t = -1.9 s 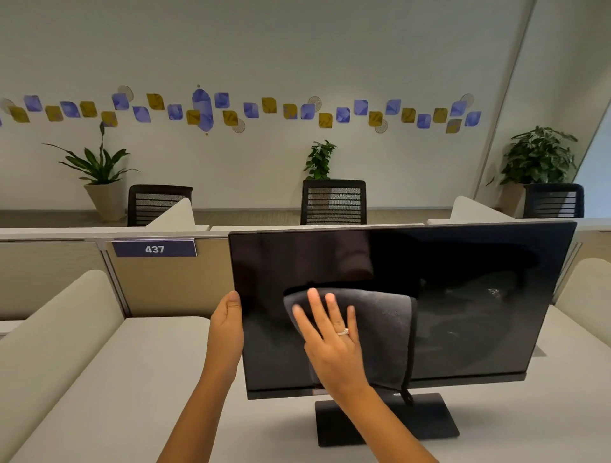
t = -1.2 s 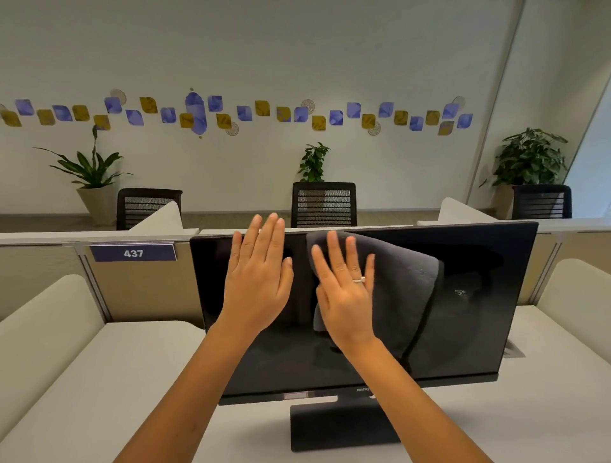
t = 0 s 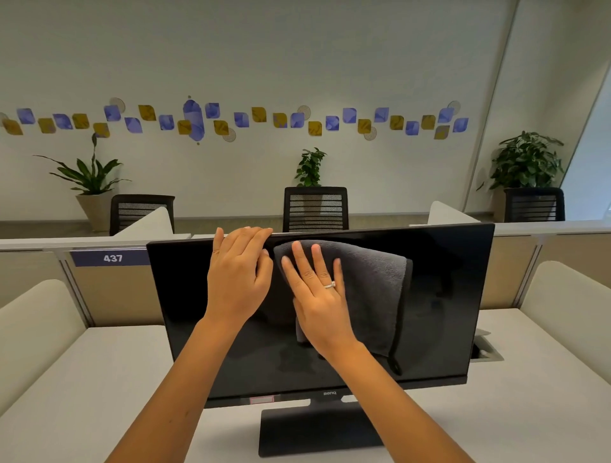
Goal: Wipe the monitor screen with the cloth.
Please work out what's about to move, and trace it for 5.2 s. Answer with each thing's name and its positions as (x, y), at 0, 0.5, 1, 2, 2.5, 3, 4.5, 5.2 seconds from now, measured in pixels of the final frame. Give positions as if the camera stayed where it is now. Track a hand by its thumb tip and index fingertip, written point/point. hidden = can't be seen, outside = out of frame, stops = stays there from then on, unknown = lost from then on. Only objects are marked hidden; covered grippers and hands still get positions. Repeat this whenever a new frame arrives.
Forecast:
dark gray microfiber cloth: (355, 294) (475, 296) (456, 295) (489, 336) (465, 297) (466, 342) (340, 328) (337, 339)
left hand: (265, 248)/(269, 229) (262, 248)/(269, 231) (291, 251)/(290, 229) (326, 262)/(323, 232) (321, 265)/(321, 231) (318, 266)/(321, 230) (161, 340)/(133, 300) (184, 370)/(183, 342)
right hand: (305, 285)/(292, 253) (435, 265)/(449, 232) (406, 275)/(412, 242) (450, 305)/(477, 282) (414, 271)/(431, 241) (424, 312)/(436, 287) (291, 312)/(286, 279) (306, 310)/(325, 282)

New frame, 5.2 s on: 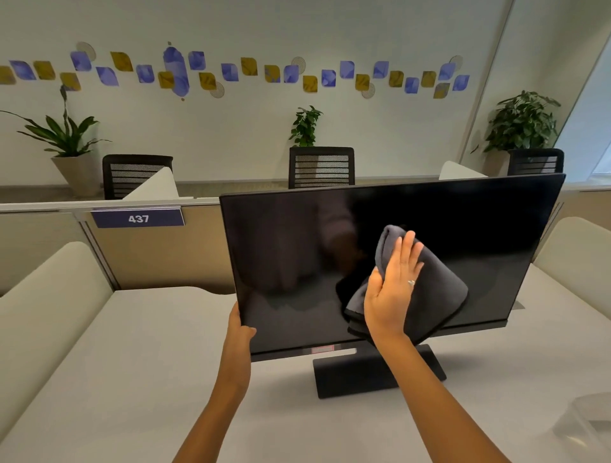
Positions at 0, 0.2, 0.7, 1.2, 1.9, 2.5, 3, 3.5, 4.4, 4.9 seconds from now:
dark gray microfiber cloth: (412, 289) (366, 275) (313, 334) (287, 310) (306, 366) (338, 353) (306, 374) (325, 376) (332, 351) (400, 361)
left hand: (252, 324)/(246, 298) (245, 324)/(243, 301) (230, 320)/(244, 302) (227, 324)/(247, 312) (231, 321)/(245, 308) (236, 321)/(246, 303) (235, 319)/(247, 308) (242, 319)/(249, 301) (243, 318)/(254, 306) (242, 319)/(250, 310)
right hand: (376, 263)/(398, 235) (314, 257)/(324, 225) (259, 334)/(251, 305) (246, 282)/(250, 254) (255, 369)/(249, 340) (327, 323)/(334, 308) (249, 369)/(256, 345) (273, 371)/(275, 351) (295, 325)/(298, 305) (357, 338)/(362, 326)

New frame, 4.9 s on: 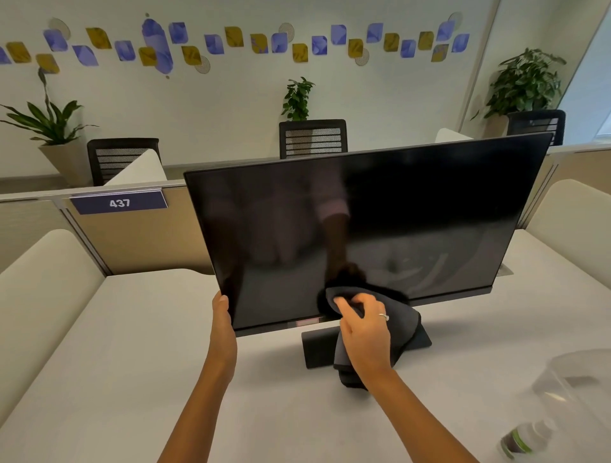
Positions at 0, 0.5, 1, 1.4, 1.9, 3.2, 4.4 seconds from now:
dark gray microfiber cloth: (382, 329) (311, 315) (389, 304) (389, 328) (386, 332) (450, 312) (474, 315)
left hand: (223, 297)/(231, 287) (224, 296)/(235, 284) (224, 296)/(233, 285) (225, 298)/(231, 285) (228, 298)/(224, 286) (378, 173)/(361, 150) (376, 176)/(361, 151)
right hand: (340, 310)/(345, 298) (275, 289)/(273, 269) (362, 283)/(363, 266) (338, 307)/(345, 302) (328, 320)/(335, 310) (435, 281)/(438, 264) (425, 293)/(426, 286)

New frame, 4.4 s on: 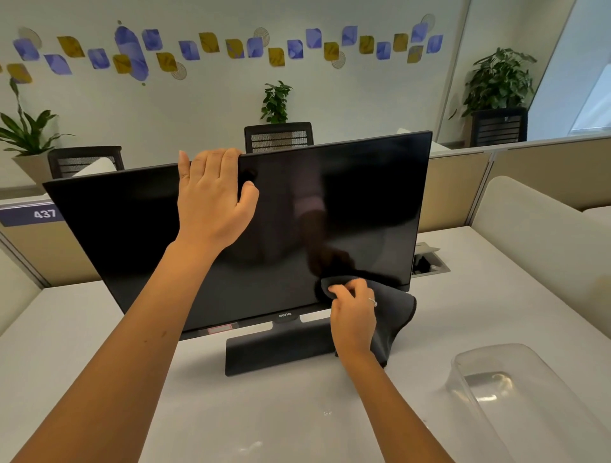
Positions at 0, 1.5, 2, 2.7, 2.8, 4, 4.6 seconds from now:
dark gray microfiber cloth: (380, 315) (401, 258) (397, 308) (397, 342) (389, 347) (374, 311) (384, 321)
left hand: (245, 179)/(236, 155) (239, 183)/(235, 154) (239, 184)/(236, 153) (240, 186)/(237, 156) (240, 186)/(237, 155) (238, 186)/(235, 157) (229, 186)/(232, 150)
right hand: (334, 295)/(337, 287) (413, 209)/(420, 195) (406, 265)/(412, 251) (391, 297)/(396, 287) (377, 300)/(383, 290) (378, 277)/(384, 263) (390, 281)/(392, 271)

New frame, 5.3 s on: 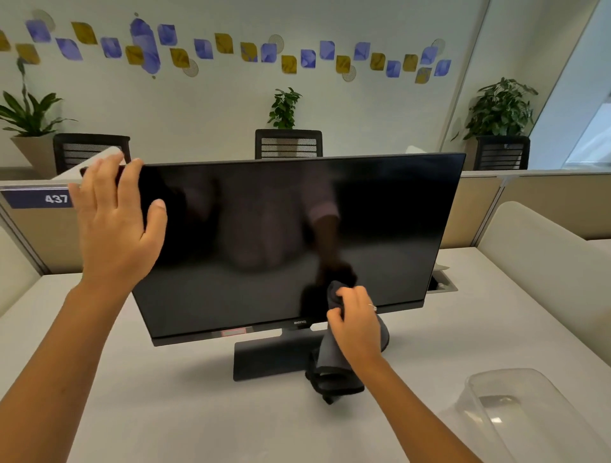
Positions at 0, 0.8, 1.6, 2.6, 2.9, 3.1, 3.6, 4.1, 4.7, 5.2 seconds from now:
dark gray microfiber cloth: (339, 346) (287, 243) (305, 268) (204, 302) (230, 272) (233, 241) (136, 228) (160, 319) (207, 367) (180, 432)
left hand: (153, 200)/(131, 163) (124, 269)/(127, 248) (128, 269)/(125, 250) (107, 267)/(130, 248) (108, 267)/(129, 248) (110, 264)/(130, 248) (106, 267)/(134, 251) (87, 273)/(127, 257) (105, 274)/(129, 258) (100, 353)/(115, 322)
right hand: (339, 302)/(341, 294) (254, 204)/(259, 184) (322, 218)/(329, 204) (169, 268)/(170, 257) (250, 221)/(260, 205) (235, 186)/(242, 170) (77, 189)/(67, 171) (117, 295)/(120, 282) (136, 380)/(138, 358) (193, 356)/(192, 336)

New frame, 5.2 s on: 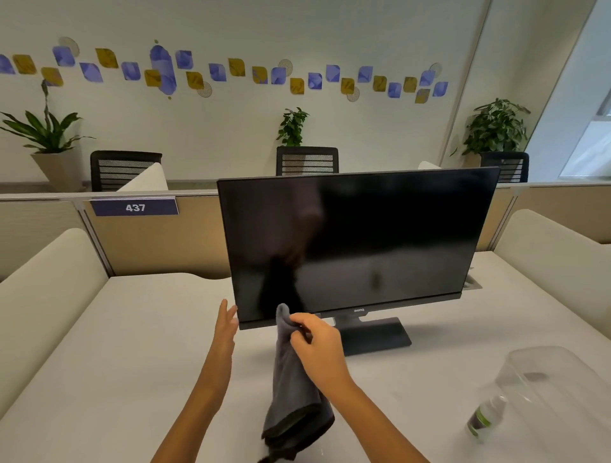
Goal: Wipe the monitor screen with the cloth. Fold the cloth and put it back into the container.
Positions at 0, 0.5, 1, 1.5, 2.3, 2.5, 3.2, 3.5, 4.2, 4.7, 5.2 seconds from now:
dark gray microfiber cloth: (294, 387) (369, 402) (401, 424) (394, 461) outside outside outside outside (394, 438) (546, 364) outside
left hand: (240, 320)/(228, 303) (327, 387)/(351, 395) (359, 419)/(344, 394) (347, 419)/(351, 422) (327, 446)/(324, 431) outside outside/(372, 445) outside/(360, 442) (408, 425)/(394, 406) (575, 369)/(532, 344) (582, 412)/(549, 388)
right hand: (297, 328)/(292, 314) (377, 342)/(375, 333) (440, 370)/(443, 347) (422, 400)/(415, 406) (426, 424)/(423, 414) (438, 459)/(433, 450) outside/(406, 434) outside/(395, 431) (417, 396)/(415, 340) (557, 338)/(519, 339) (608, 350)/(605, 326)

